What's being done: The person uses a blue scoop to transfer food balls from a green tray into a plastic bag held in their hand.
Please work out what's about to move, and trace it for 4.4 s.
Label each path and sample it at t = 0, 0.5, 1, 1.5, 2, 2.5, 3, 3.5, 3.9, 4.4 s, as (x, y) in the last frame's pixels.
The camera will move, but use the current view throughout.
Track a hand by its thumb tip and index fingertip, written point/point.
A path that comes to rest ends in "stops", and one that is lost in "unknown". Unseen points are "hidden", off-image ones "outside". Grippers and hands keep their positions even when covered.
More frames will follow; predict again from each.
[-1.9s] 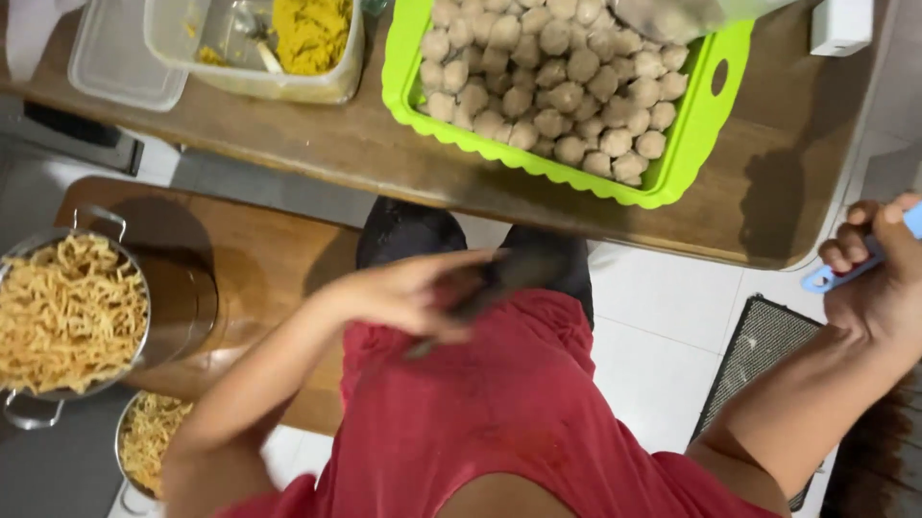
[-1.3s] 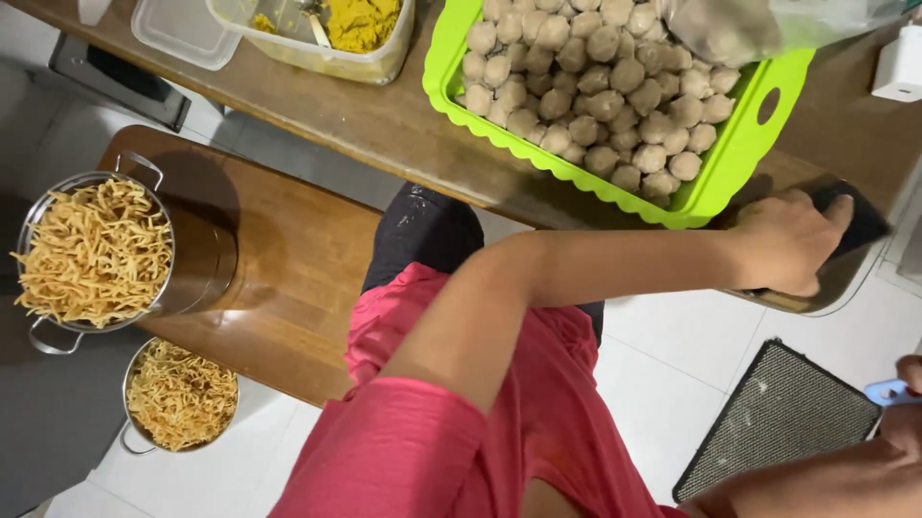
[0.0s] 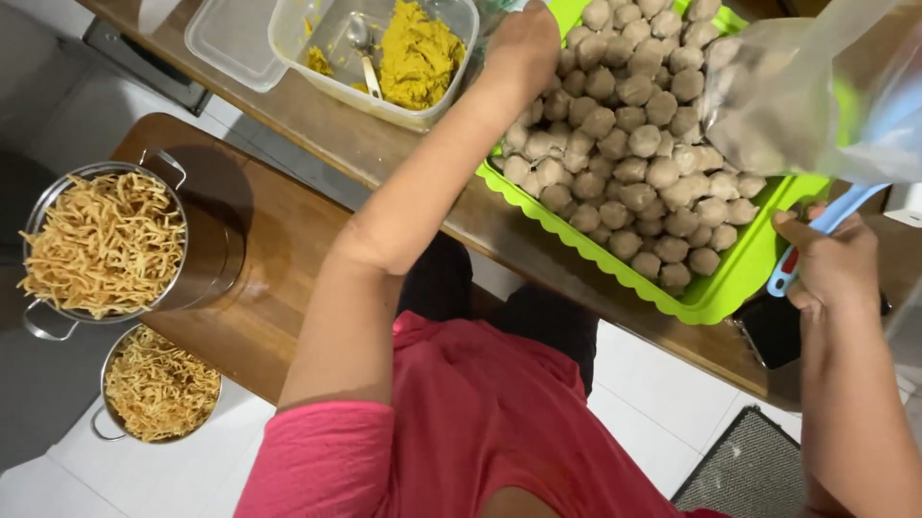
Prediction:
green tray of food balls: (648, 151) (635, 190) (595, 234) (468, 300) (300, 351) (293, 340) (303, 316) (302, 312) (301, 301) (293, 317)
blue plastic scoop: (864, 190) (855, 202) (823, 223) (668, 241) (386, 196) (308, 183) (307, 179) (317, 188) (318, 181) (379, 205)
left hand: (526, 42)/(537, 26) (519, 115)/(522, 93) (467, 169)/(461, 163) (296, 277)/(300, 273) (131, 420)/(137, 408) (169, 422)/(178, 415) (215, 394)/(223, 389) (211, 379)/(220, 377) (213, 373)/(221, 370) (196, 350)/(176, 348)
right hand: (780, 213)/(814, 216) (771, 252)/(806, 252) (747, 275)/(778, 278) (611, 296)/(637, 287) (395, 289)/(411, 277) (337, 251)/(346, 241) (329, 237)/(336, 225) (329, 248)/(331, 230) (330, 241)/(332, 225) (387, 264)/(396, 256)

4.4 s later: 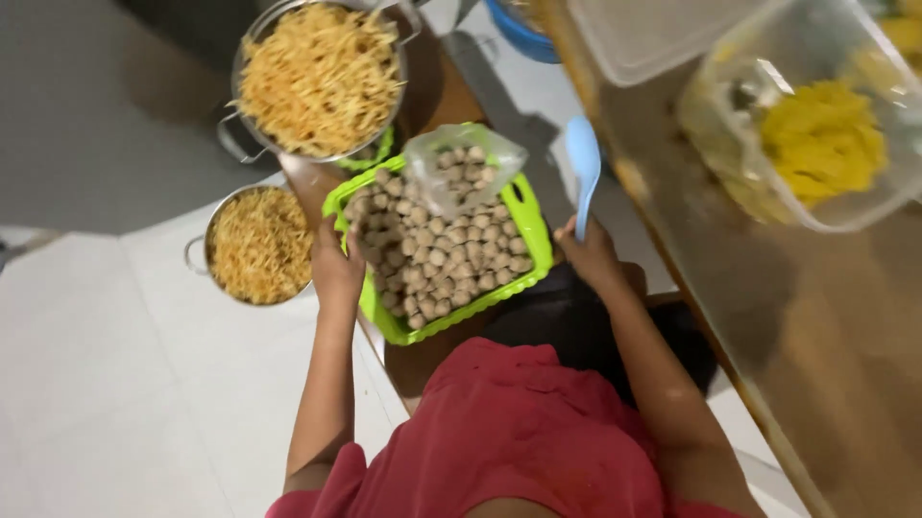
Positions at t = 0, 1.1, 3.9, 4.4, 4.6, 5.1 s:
blue plastic scoop: (583, 168) (609, 282) (789, 306) (772, 298) (753, 297) (622, 235)
clear plastic bag: (461, 167) (461, 167) hidden hidden hidden (462, 289)
left hand: (352, 230)/(333, 220) (484, 81)/(435, 69) unknown
right hand: (559, 234)/(570, 230) (614, 339)/(602, 320) (768, 371)/(747, 345) (754, 360)/(736, 333) (750, 359)/(728, 331) (612, 291)/(617, 281)

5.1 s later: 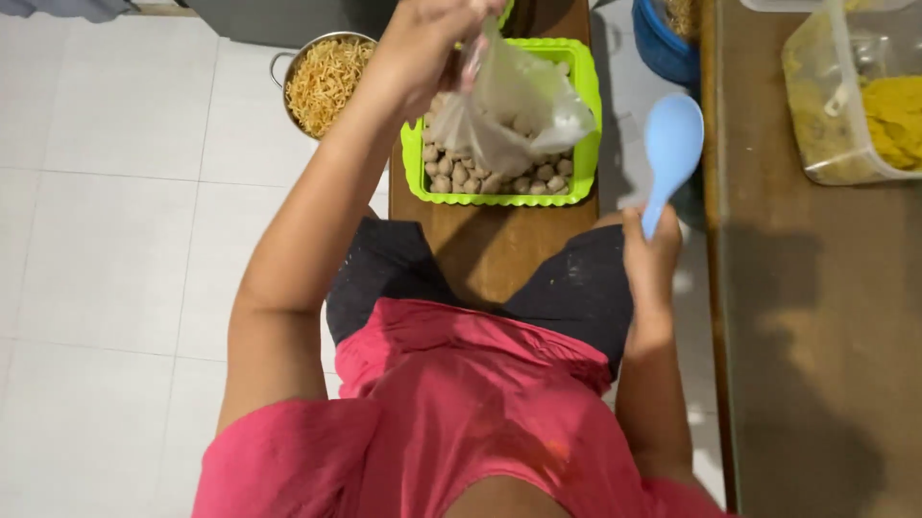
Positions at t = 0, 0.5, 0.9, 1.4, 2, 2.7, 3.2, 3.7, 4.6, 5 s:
blue plastic scoop: (670, 155) (599, 109) (592, 104) (594, 109) (527, 128) (563, 49) (559, 75) (560, 100) (557, 105) (513, 154)
clear plastic bag: (511, 108) (459, 121) (458, 101) (455, 132) (477, 179) (483, 154) (487, 151) (487, 152) (495, 159) (497, 169)
left hand: (481, 15)/(489, 11) (421, 67)/(437, 60) (397, 71)/(409, 63) (412, 85)/(422, 73) (443, 127)/(450, 118) (445, 123)/(453, 109) (455, 120)/(464, 109) (454, 120)/(463, 109) (454, 128)/(460, 112) (458, 129)/(462, 114)
right hand: (634, 208)/(642, 205) (580, 149)/(604, 138) (574, 153)/(600, 136) (577, 156)/(599, 144) (515, 183)/(540, 163) (572, 96)/(582, 79) (582, 102)/(578, 87) (575, 115)/(572, 110) (598, 113)/(593, 121) (549, 166)/(539, 162)

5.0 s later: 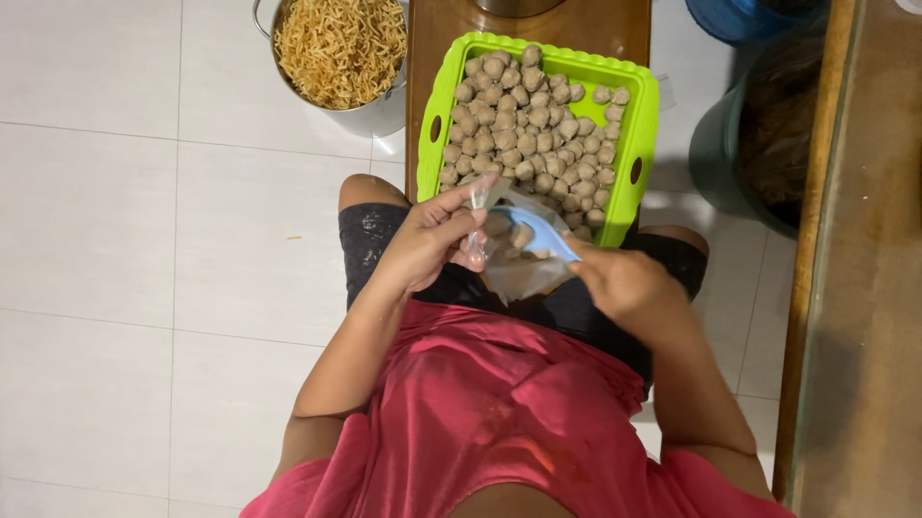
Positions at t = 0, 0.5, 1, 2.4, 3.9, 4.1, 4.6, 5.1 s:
blue plastic scoop: (540, 236) (621, 135) (618, 109) (599, 130) (549, 206) (565, 172) (621, 117) (645, 99)
clear plastic bag: (519, 245) (512, 239) (515, 236) (515, 236) (512, 237) (505, 232) (518, 218) (524, 229)
left hand: (482, 212)/(489, 181) (468, 210)/(473, 180) (475, 209)/(481, 176) (479, 209)/(484, 175) (473, 196)/(479, 165) (470, 194)/(477, 162) (465, 198)/(475, 153) (476, 211)/(486, 165)
right hand: (578, 267)/(567, 247) (640, 187)/(643, 171) (640, 155)/(644, 131) (629, 158)/(624, 141) (594, 256)/(590, 226) (562, 249)/(588, 208) (594, 215)/(614, 169) (611, 200)/(633, 151)

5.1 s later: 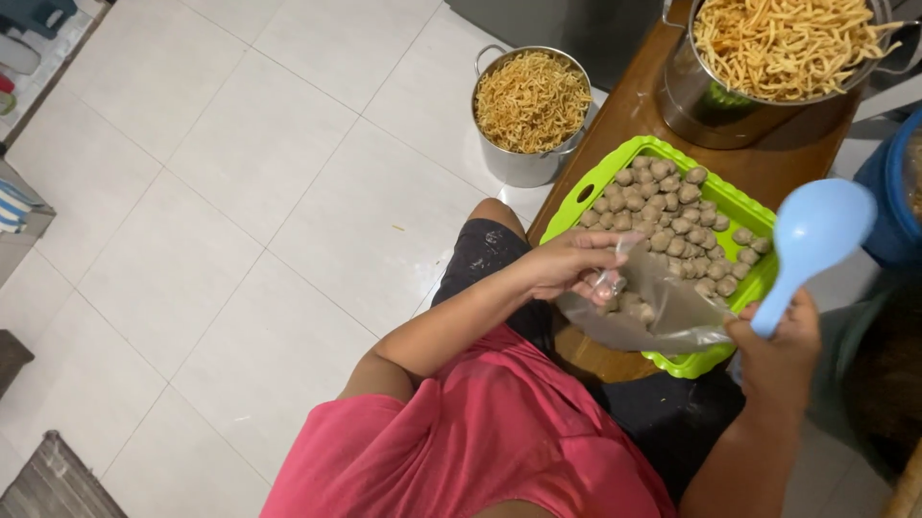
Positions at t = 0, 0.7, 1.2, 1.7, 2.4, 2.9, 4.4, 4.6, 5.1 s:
blue plastic scoop: (810, 248) (771, 250) (749, 259) (740, 264) (756, 274) (678, 294) (744, 260) (760, 264) (777, 260)
left hand: (623, 262)/(644, 233) (611, 271)/(628, 247) (611, 270)/(627, 250) (611, 269)/(626, 250) (612, 270)/(628, 251) (610, 267)/(627, 246) (617, 275)/(631, 254) stops
right hand: (735, 319)/(776, 286) (780, 296)/(782, 279) (754, 296)/(763, 284) (744, 290)/(738, 281) (764, 312)/(764, 299) (714, 369)/(720, 334) (754, 296)/(758, 286) (768, 309)/(771, 296) (773, 324)/(771, 313)

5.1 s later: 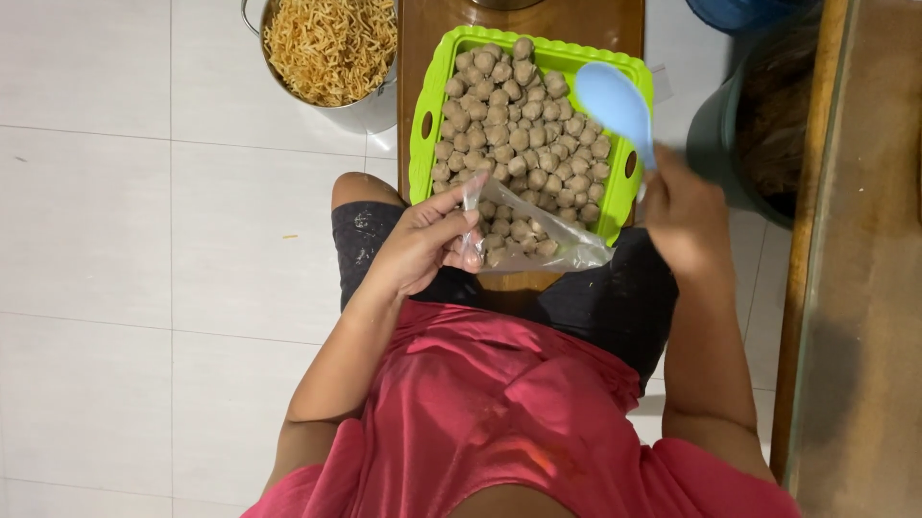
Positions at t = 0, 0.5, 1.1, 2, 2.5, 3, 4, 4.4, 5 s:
blue plastic scoop: (621, 112) (590, 129) (606, 96) (613, 128) (607, 142) (577, 162) (589, 112) (593, 119) (572, 165)
right hand: (642, 180)/(638, 167) (618, 159)/(618, 152) (624, 143)/(632, 119) (628, 158)/(629, 149) (638, 185)/(632, 169) (617, 231)/(613, 193) (605, 142)/(606, 129) (607, 145)/(609, 136) (621, 212)/(609, 191)

